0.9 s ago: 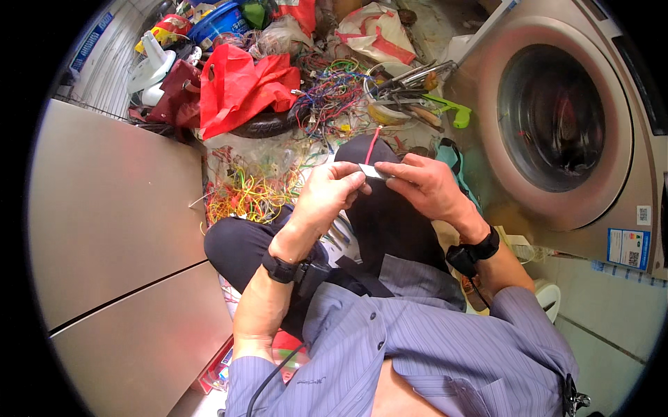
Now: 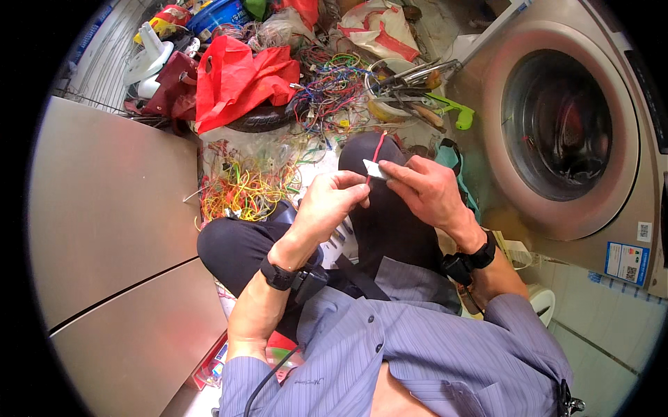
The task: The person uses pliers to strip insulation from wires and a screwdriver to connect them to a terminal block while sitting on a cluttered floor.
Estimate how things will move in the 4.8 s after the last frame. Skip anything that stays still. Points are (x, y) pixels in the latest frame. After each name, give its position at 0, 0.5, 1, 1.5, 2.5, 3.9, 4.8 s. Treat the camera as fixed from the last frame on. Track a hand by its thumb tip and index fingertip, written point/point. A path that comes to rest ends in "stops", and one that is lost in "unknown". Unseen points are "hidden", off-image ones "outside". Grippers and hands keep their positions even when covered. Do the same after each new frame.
short red insulated wire: (376, 155) (381, 154) (382, 159) (383, 161) (371, 171) (376, 170) (385, 181)
metal utility knife: (382, 172) (381, 174) (389, 167) (392, 169) (388, 169) (388, 171) (418, 149)
left hand: (368, 186)/(371, 186) (366, 187)/(367, 186) (368, 188)/(366, 181) (368, 187)/(368, 190) (355, 194)/(353, 194) (357, 185)/(357, 202) (368, 204)/(365, 211)
right hand: (394, 183)/(385, 165) (393, 187)/(385, 166) (396, 182)/(392, 161) (400, 182)/(395, 163) (398, 182)/(391, 163) (397, 184)/(392, 165) (407, 162)/(403, 159)

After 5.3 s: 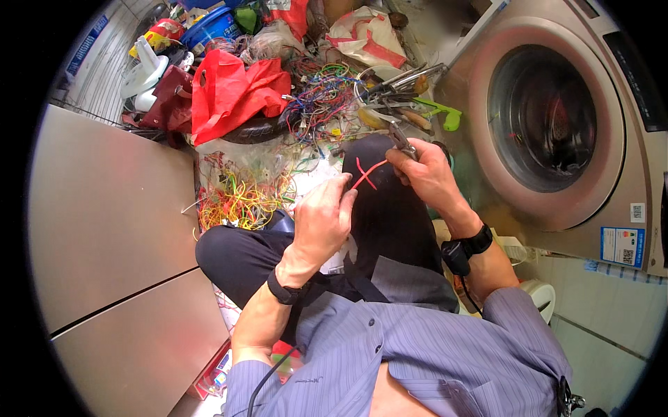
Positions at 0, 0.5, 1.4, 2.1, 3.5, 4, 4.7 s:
short red insulated wire: (366, 174) (365, 170) (369, 165) (353, 180) (335, 180) (340, 172) (351, 154)
metal utility knife: (403, 143) (397, 147) (400, 142) (372, 142) (363, 179) (369, 173) (375, 184)
left hand: (352, 192)/(349, 180) (354, 178)/(354, 175) (368, 174)/(368, 174) (349, 163)/(361, 179) (330, 155)/(335, 162) (324, 145)/(332, 152) (353, 158)/(364, 159)
right hand: (390, 153)/(393, 162) (384, 162)/(380, 168) (379, 159)/(378, 159) (364, 159)/(360, 163) (364, 188)/(369, 183) (366, 188)/(369, 194) (370, 198)/(365, 193)

